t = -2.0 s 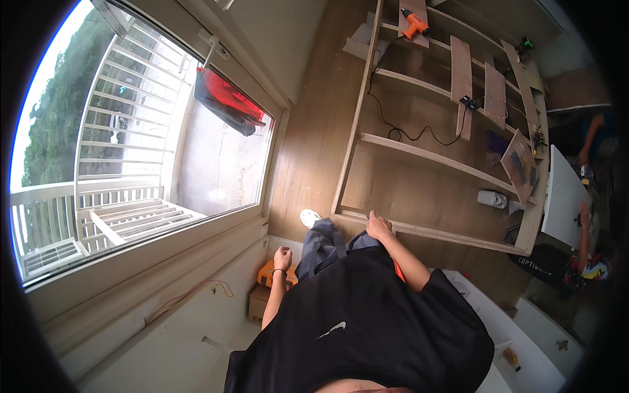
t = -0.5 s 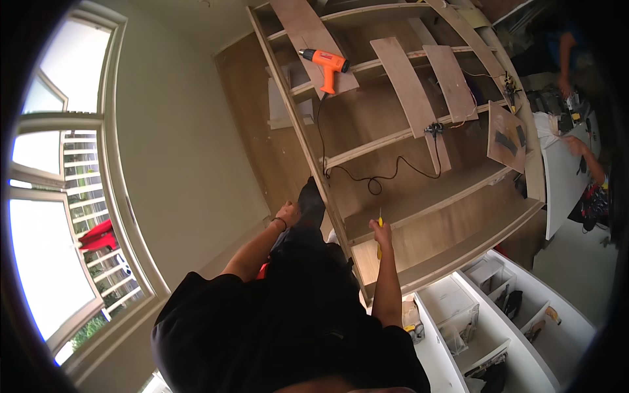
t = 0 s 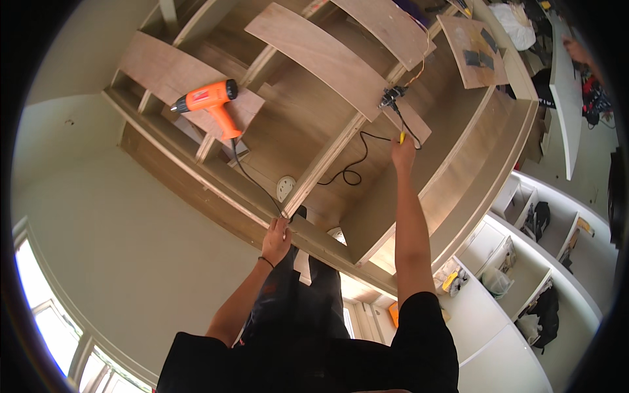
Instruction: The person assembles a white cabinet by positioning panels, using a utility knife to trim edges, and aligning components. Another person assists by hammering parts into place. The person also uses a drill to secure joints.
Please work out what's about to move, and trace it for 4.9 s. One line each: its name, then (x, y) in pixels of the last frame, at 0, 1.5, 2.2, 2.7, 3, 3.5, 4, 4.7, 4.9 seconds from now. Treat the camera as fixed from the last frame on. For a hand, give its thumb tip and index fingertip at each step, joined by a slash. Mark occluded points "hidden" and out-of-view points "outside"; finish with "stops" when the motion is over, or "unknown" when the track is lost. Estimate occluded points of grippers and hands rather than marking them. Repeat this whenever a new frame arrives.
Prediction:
yellow utility knife: (402, 139) (400, 136) (392, 134) (369, 221) (342, 204) (324, 157) hidden hidden hidden
black power plug with cord: (392, 102) (385, 112) (380, 110) (361, 204) (342, 186) (270, 156) (289, 176) hidden hidden
black power strip: (394, 94) (382, 102) (380, 99) (366, 80) (344, 63) stops
left hand: (288, 228)/(288, 219) (395, 103)/(378, 110) (390, 100)/(382, 109) (370, 92)/(355, 72) (319, 103)/(315, 93) (285, 179)/(285, 175) (263, 182)/(259, 184) (503, 335)/(503, 331) (549, 359)/(554, 351)
right hand: (392, 138)/(400, 135) (389, 121)/(387, 121) (389, 124)/(389, 126) (364, 214)/(369, 207) (329, 194)/(332, 190) (308, 151)/(317, 150) (345, 300)/(350, 299) (326, 334)/(323, 332) (350, 330)/(344, 327)

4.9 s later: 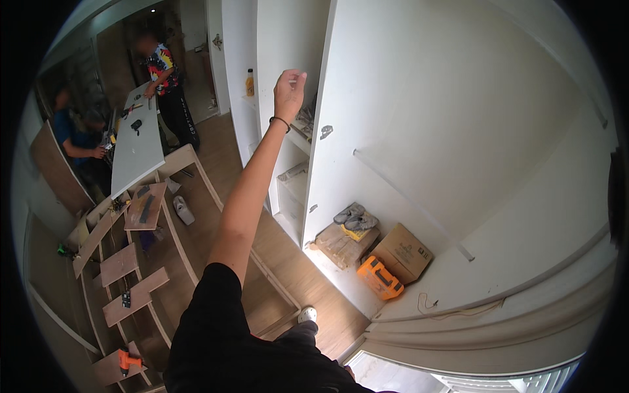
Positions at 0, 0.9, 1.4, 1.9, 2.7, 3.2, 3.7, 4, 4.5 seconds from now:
yellow utility knife: hidden hidden (350, 177) outside outside outside outside outside outside
left hand: (304, 74)/(298, 73) (328, 7)/(318, 3) (332, 17)/(324, 14) (337, 14)/(330, 11) (315, 78)/(314, 83) (316, 83)/(315, 87) (318, 99)/(317, 101) stops
right hand: (337, 365)/(342, 368) (364, 291)/(367, 290) (349, 181)/(350, 176) outside outside outside outside outside outside

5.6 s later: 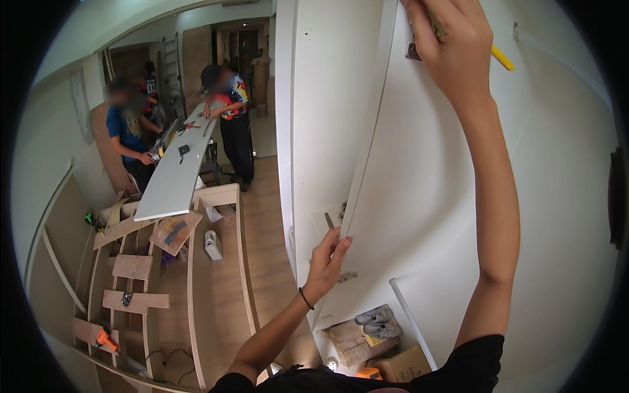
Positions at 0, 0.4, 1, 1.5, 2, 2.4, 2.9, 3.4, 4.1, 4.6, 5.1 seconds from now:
yellow utility knife: (499, 56) (494, 75) (504, 66) (502, 53) (502, 75) (499, 45) (514, 112) (499, 68) (498, 65) (505, 67) (503, 68)
left hand: (348, 238)/(349, 231) (348, 238)/(349, 231) (348, 237)/(350, 230) (349, 239)/(349, 233) (348, 241)/(349, 232) (348, 239)/(348, 229) (384, 15)/(374, 14) (407, 84)/(383, 97) (402, 85)/(371, 102) (403, 88)/(373, 104) (405, 88)/(377, 100)
right hand: outside (403, 26)/(397, 23) outside outside (409, 28)/(396, 18) (469, 13)/(463, 10) (447, 15)/outside (399, 21)/(390, 13) (391, 20)/(388, 15) (401, 14)/(398, 7) (396, 20)/(393, 14)

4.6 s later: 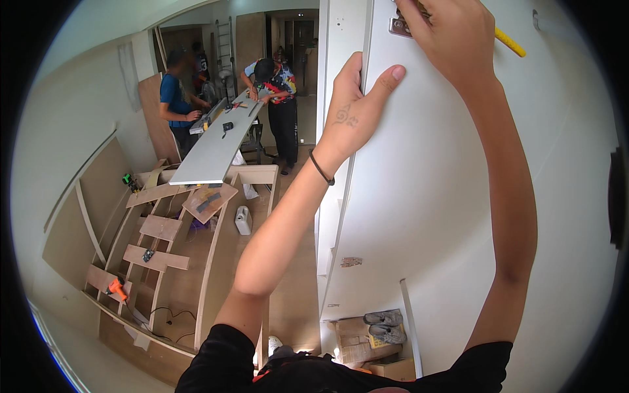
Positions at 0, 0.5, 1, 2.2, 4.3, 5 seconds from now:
yellow utility knife: (507, 41) (504, 42) (501, 55) (489, 82) (460, 119) (428, 89)
left hand: (404, 67)/(380, 84) (405, 67)/(383, 80) (406, 69)/(379, 84) (322, 141)/(369, 148) (362, 176)/(357, 165) (369, 166)/(411, 172)
right hand: outside (385, 0)/outside (386, 20)/(381, 14) (374, 23)/(375, 23) (382, 66)/(370, 58) (423, 77)/(410, 65)

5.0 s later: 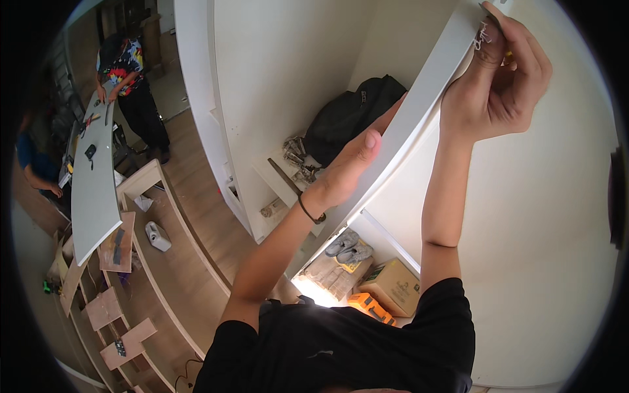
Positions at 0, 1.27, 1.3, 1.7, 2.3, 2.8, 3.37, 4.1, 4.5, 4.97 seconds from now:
yellow utility knife: (505, 57) (431, 128) (426, 134) (422, 158) (526, 62) (512, 64) (482, 41) (436, 157) (446, 177) (491, 74)
left hand: (364, 127)/(395, 116) (349, 126)/(385, 129) (349, 127)/(385, 131) (361, 127)/(394, 120) (354, 204)/(353, 175) (355, 201)/(356, 171) (329, 177)/(355, 175) (340, 176)/(367, 164) (340, 167)/(367, 153) (373, 173)/(366, 136)
right hand: (486, 32)/(485, 18) (433, 115)/(426, 107) (428, 123)/(419, 114) (374, 172)/(373, 174) (502, 16)/(510, 5) (478, 18)/outside (479, 48)/(470, 34) (379, 157)/(372, 155) (381, 191)/(379, 188) (466, 37)/(470, 24)

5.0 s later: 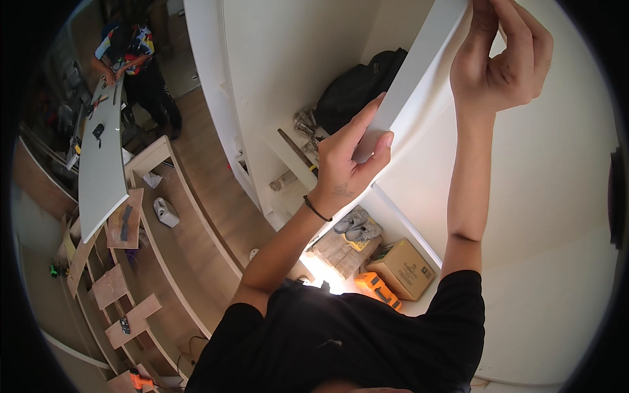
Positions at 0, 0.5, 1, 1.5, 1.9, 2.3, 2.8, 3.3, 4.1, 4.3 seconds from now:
yellow utility knife: (502, 34) (428, 72) (430, 147) (528, 97) (523, 83) (494, 95) (435, 134) (530, 71) (482, 108) (464, 124)
left hand: (385, 138)/(377, 100) (356, 134)/(385, 136) (353, 135)/(377, 140) (386, 117)/(375, 93) (375, 106)/(357, 84) (336, 110)/(346, 86) (311, 132)/(322, 120) (332, 175)/(337, 166) (357, 180)/(347, 165) (353, 180)/(347, 167)
right hand: outside (434, 66)/(424, 61) (368, 155)/(362, 154) (437, 12)/outside (433, 12)/outside (405, 42)/(413, 27) (365, 135)/(355, 133) outside (414, 57)/(401, 53) (388, 95)/(381, 93)

